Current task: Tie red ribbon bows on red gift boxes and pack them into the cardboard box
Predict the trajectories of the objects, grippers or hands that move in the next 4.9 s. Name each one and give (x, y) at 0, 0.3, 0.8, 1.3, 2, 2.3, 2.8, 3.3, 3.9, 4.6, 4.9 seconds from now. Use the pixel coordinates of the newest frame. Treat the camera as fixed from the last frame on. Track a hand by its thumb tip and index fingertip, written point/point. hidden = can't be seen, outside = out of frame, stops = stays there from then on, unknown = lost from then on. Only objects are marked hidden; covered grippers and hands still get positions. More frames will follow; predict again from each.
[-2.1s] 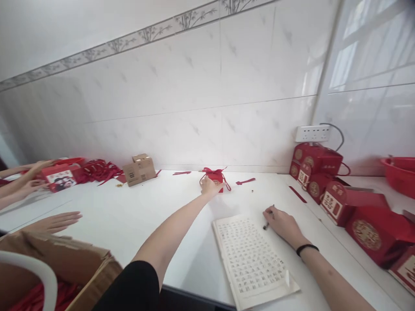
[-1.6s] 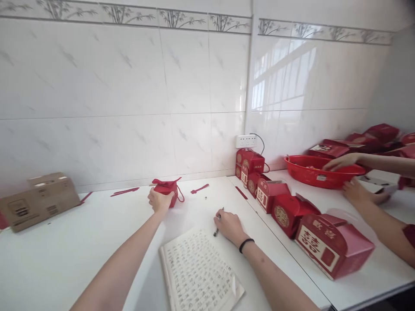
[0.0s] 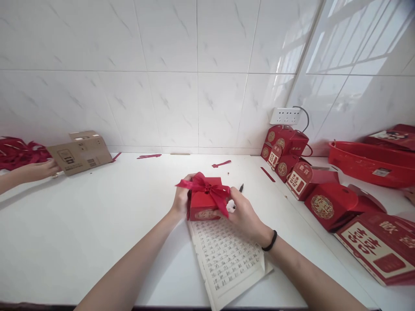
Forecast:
small red gift box with ribbon bow: (207, 199) (209, 201) (209, 199) (212, 198) (215, 196) (215, 195) (216, 196) (216, 197) (218, 198) stops
left hand: (195, 182)/(199, 179) (200, 185)/(203, 183) (202, 194)/(205, 186) (204, 196)/(211, 184) (216, 195)/(216, 194) (216, 195)/(216, 196) stops
right hand: (216, 207)/(222, 201) (218, 206)/(226, 204) (230, 211)/(231, 209) (207, 224)/(207, 224) (208, 223)/(202, 223) (208, 225)/(201, 225) (208, 227)/(201, 228) (205, 231)/(198, 233) (234, 190)/(240, 203) (228, 210)/(244, 220) (229, 212)/(244, 223)

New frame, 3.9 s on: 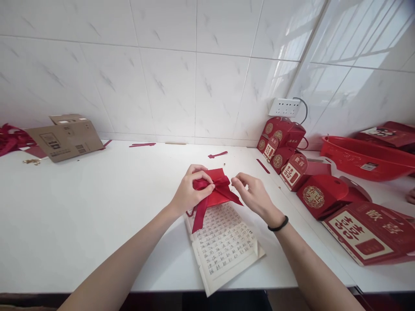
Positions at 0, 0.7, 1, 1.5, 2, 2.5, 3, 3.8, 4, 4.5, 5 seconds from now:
left hand: (214, 185)/(212, 186) (214, 186)/(213, 188) (214, 186)/(212, 187) (215, 187)/(213, 188) (214, 183)/(211, 177) (208, 181)/(204, 184) (203, 176)/(200, 184) (198, 178)/(197, 187) (201, 180)/(198, 189) (201, 180)/(195, 188) (201, 178)/(198, 181)
right hand: (232, 180)/(237, 193) (224, 200)/(240, 209) (226, 201)/(240, 212) (241, 174)/(242, 193) (225, 183)/(233, 192) (225, 183)/(233, 191) (226, 182)/(236, 193) (229, 180)/(237, 189) stops

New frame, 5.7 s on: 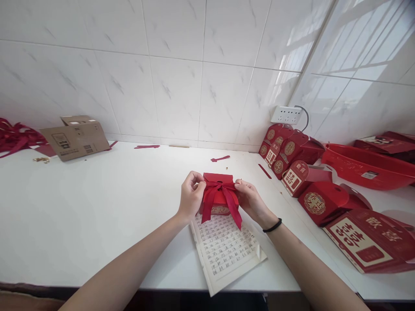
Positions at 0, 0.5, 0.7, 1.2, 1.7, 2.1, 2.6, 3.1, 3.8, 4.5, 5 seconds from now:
small red gift box with ribbon bow: (219, 194) (219, 194) (219, 194) (219, 194) (219, 193) (217, 196) (217, 195) (217, 195) (218, 195) (224, 186) (222, 182)
right hand: (233, 184)/(241, 193) (234, 184)/(242, 194) (233, 184)/(242, 194) (233, 184)/(242, 193) (234, 184)/(244, 194) (233, 181)/(240, 191) (233, 181)/(239, 191) (231, 182)/(235, 192) (231, 183)/(230, 187) (236, 179)/(243, 188) (235, 178)/(240, 187)

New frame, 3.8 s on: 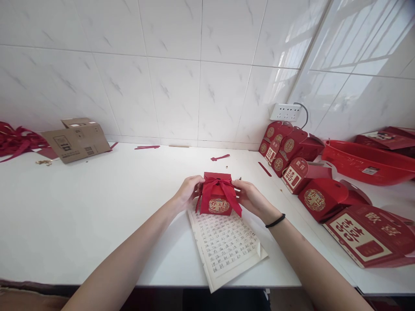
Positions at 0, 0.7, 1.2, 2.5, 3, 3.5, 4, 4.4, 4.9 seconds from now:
small red gift box with ribbon bow: (217, 194) (223, 184) stops
right hand: (231, 181)/(229, 185) (235, 178)/(243, 186) stops

